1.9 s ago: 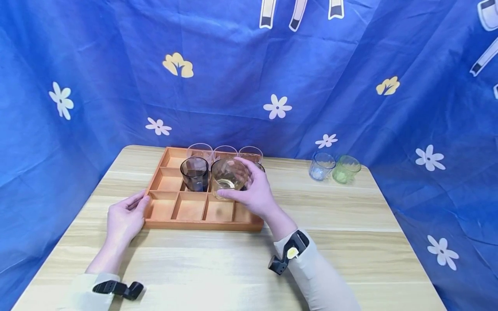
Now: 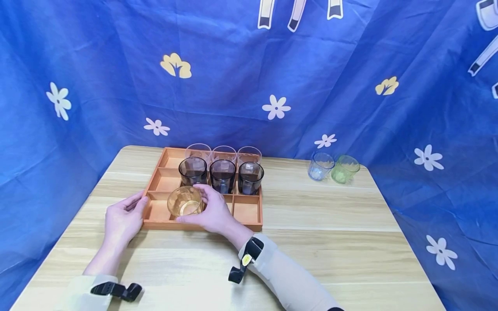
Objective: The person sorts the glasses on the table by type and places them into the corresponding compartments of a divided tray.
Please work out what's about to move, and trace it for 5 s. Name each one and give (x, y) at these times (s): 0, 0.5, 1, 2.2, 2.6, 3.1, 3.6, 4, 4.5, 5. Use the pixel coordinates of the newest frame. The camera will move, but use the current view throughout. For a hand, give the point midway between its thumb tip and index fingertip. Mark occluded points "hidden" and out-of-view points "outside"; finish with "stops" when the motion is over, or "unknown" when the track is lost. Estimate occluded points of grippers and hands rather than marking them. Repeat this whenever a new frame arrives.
right hand: (171, 203) (176, 202) (190, 199) (278, 177) (301, 169) (318, 163) (319, 163) (316, 163) (312, 161) (308, 162)

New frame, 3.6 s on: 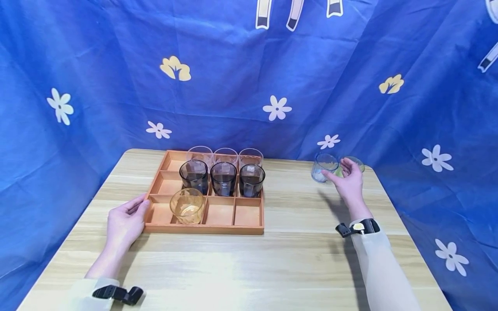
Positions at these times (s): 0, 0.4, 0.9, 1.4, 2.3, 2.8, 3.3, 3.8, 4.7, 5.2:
light blue glass: (324, 168) (324, 168) (323, 166) (323, 167) (324, 166) (316, 169) (295, 175) (271, 181) (239, 191) (224, 198)
right hand: (322, 164) (319, 165) (315, 162) (311, 163) (312, 161) (304, 164) (280, 172) (255, 181) (225, 189) (208, 198)

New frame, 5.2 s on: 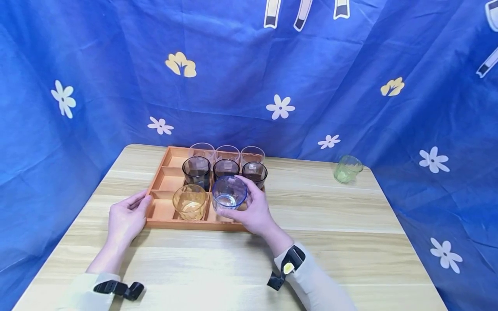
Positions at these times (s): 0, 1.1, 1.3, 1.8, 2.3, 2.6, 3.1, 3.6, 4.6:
light blue glass: (229, 195) (223, 203) stops
right hand: (212, 195) (207, 204) (206, 204) (211, 204) (228, 204) (249, 201) (290, 191) (322, 180) (350, 169)

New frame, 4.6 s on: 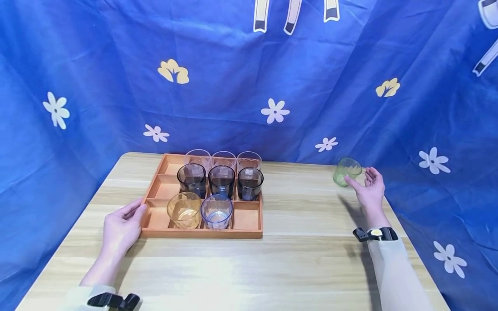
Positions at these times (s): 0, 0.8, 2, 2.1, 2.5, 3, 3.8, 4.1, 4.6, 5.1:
green glass: (347, 172) (347, 172) (338, 173) (336, 173) (324, 176) (296, 187) (269, 202) (262, 206) (254, 209) (249, 211)
right hand: (348, 172) (341, 170) (329, 165) (326, 165) (312, 169) (283, 183) (253, 199) (246, 203) (237, 208) (233, 210)

